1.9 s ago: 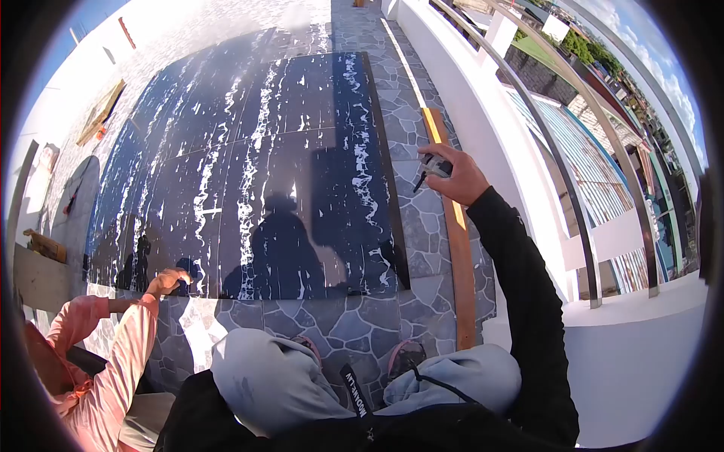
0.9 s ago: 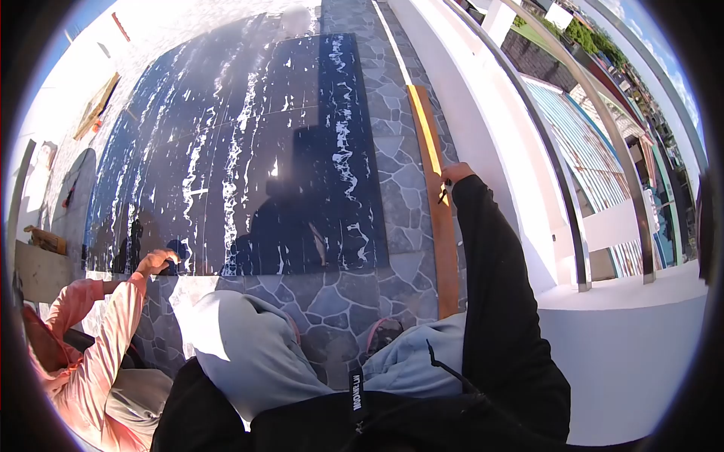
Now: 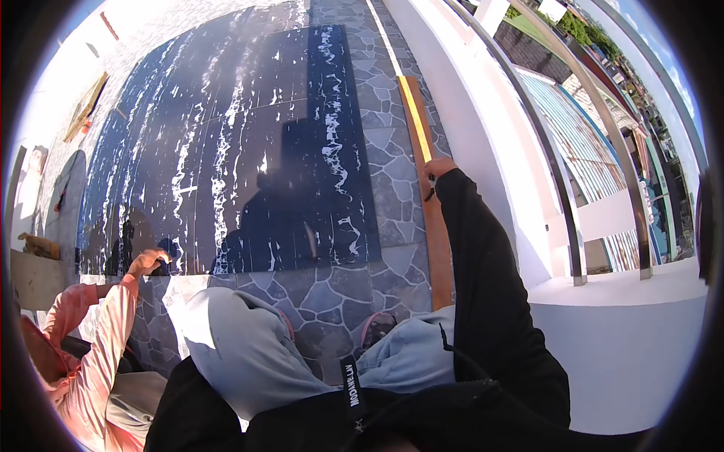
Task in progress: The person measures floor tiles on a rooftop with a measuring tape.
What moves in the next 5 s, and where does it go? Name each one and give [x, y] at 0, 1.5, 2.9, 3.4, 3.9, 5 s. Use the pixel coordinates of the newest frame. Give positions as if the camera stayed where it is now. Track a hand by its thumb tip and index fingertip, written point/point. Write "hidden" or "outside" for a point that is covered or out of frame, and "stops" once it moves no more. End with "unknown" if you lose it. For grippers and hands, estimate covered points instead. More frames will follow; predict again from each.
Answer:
measuring tape with black strap: [431, 176] [425, 169] hidden [429, 161] [427, 161] [388, 155]
left hand: [264, 341]/[271, 340] [225, 315]/[232, 314] outside outside outside [228, 155]/[231, 155]
right hand: [428, 175]/[426, 171] [419, 165]/[418, 163] [420, 155]/[429, 151] [430, 172]/[421, 159] [419, 159]/[419, 153] [379, 152]/[376, 138]

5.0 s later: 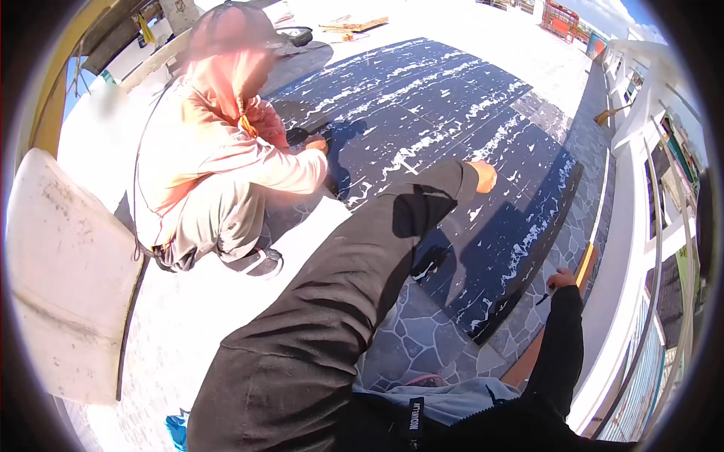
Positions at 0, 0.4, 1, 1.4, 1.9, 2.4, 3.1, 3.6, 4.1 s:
measuring tape with black strap: [551, 289] [556, 302] [564, 318] [565, 318] [564, 319] [565, 334] stops
left hand: [488, 187]/[488, 189] [474, 194]/[474, 190] [439, 175]/[440, 171] [448, 183]/[450, 180] [452, 184]/[454, 183] [451, 184]/[455, 184] stops
right hand: [549, 282]/[553, 271] [553, 296]/[559, 298] [565, 313]/[568, 313] [565, 311]/[570, 312] [563, 312]/[566, 311] [563, 323]/[567, 328] stops

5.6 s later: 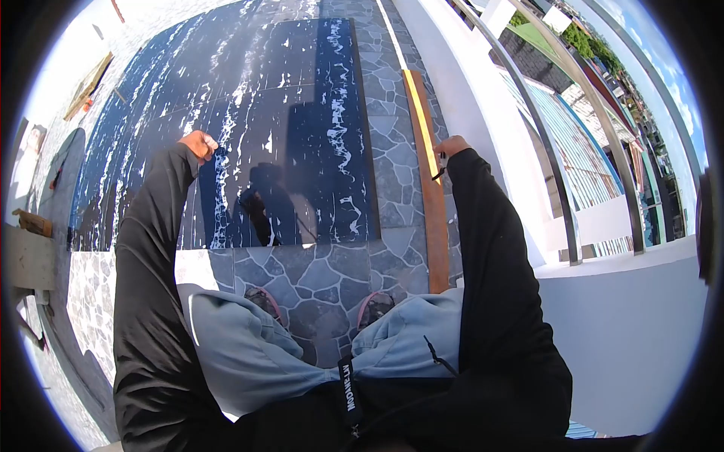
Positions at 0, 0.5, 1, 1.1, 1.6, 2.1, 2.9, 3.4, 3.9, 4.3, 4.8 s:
measuring tape with black strap: [441, 157] [441, 158] [440, 157] [440, 157] [439, 157] [439, 158] [440, 159] [415, 132] [359, 130] [318, 131] [310, 130]
long wooden plank: [431, 175] [431, 175] [431, 175] [431, 175] [431, 175] [431, 175] [431, 175] [431, 175] [431, 175] [430, 171] [422, 113]
left hand: [208, 153]/[215, 149] [209, 153]/[216, 150] [209, 153]/[217, 149] [209, 153]/[216, 150] [208, 155]/[214, 151] [206, 154]/[214, 149] [208, 154]/[217, 149] [323, 108]/[322, 108] [347, 116]/[348, 121] [325, 136]/[322, 135] [317, 131]/[312, 127]
right hand: [434, 152]/[441, 150] [435, 149]/[442, 154] [433, 150]/[440, 154] [434, 149]/[440, 153] [432, 149]/[439, 154] [431, 149]/[437, 154] [435, 154]/[436, 154] [398, 112]/[405, 123] [457, 141]/[466, 135] [418, 290]/[445, 269] [436, 200]/[447, 186]

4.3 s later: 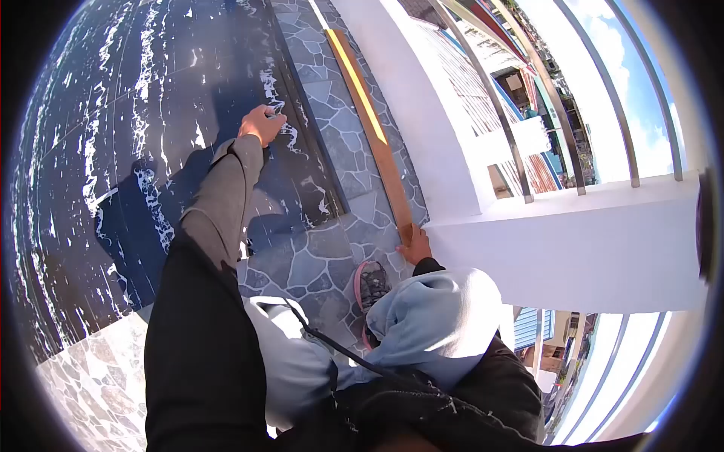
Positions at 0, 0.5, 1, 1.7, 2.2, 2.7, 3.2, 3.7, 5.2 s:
measuring tape with black strap: [270, 112] [257, 112] [127, 177] hidden hidden hidden hidden hidden hidden
long wooden plank: [377, 133] [368, 77] [360, 71] [353, 63] [364, 63] stops
left hand: [283, 117]/[272, 116] [268, 112]/[257, 108] [144, 167]/[137, 170] [396, 207]/[391, 193] [420, 258]/[411, 249] [430, 220]/[424, 194] [406, 212]/[395, 190] [408, 216]/[400, 193] [389, 212]/[381, 205]
right hand: [396, 248]/[413, 222] [401, 164]/[407, 149] [385, 89]/[388, 84] [361, 80]/[359, 75] [360, 13]/[361, 15] [375, 65]/[377, 66] [375, 61]/[377, 58] [377, 52]/[375, 53] [378, 54]/[374, 57]

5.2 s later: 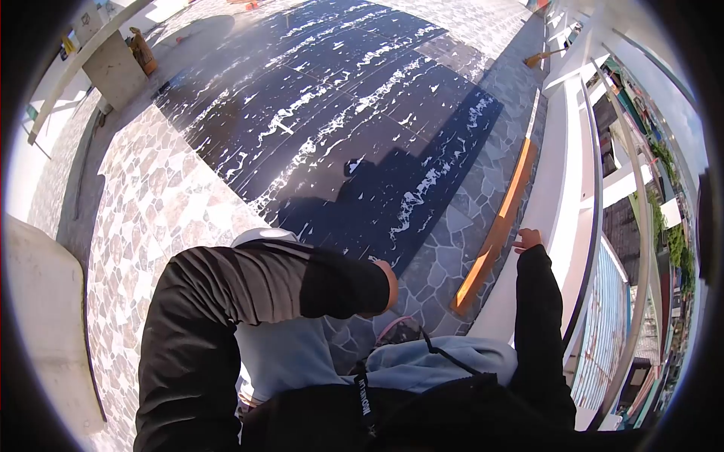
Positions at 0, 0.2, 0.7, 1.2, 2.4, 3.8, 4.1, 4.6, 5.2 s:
left hand: [363, 307]/[368, 301] [365, 320]/[369, 316] [359, 312]/[364, 307] [355, 314]/[359, 309] [354, 314]/[356, 309] [344, 314]/[368, 309] [355, 314]/[382, 308] [364, 336]/[371, 307] [362, 338]/[367, 309]

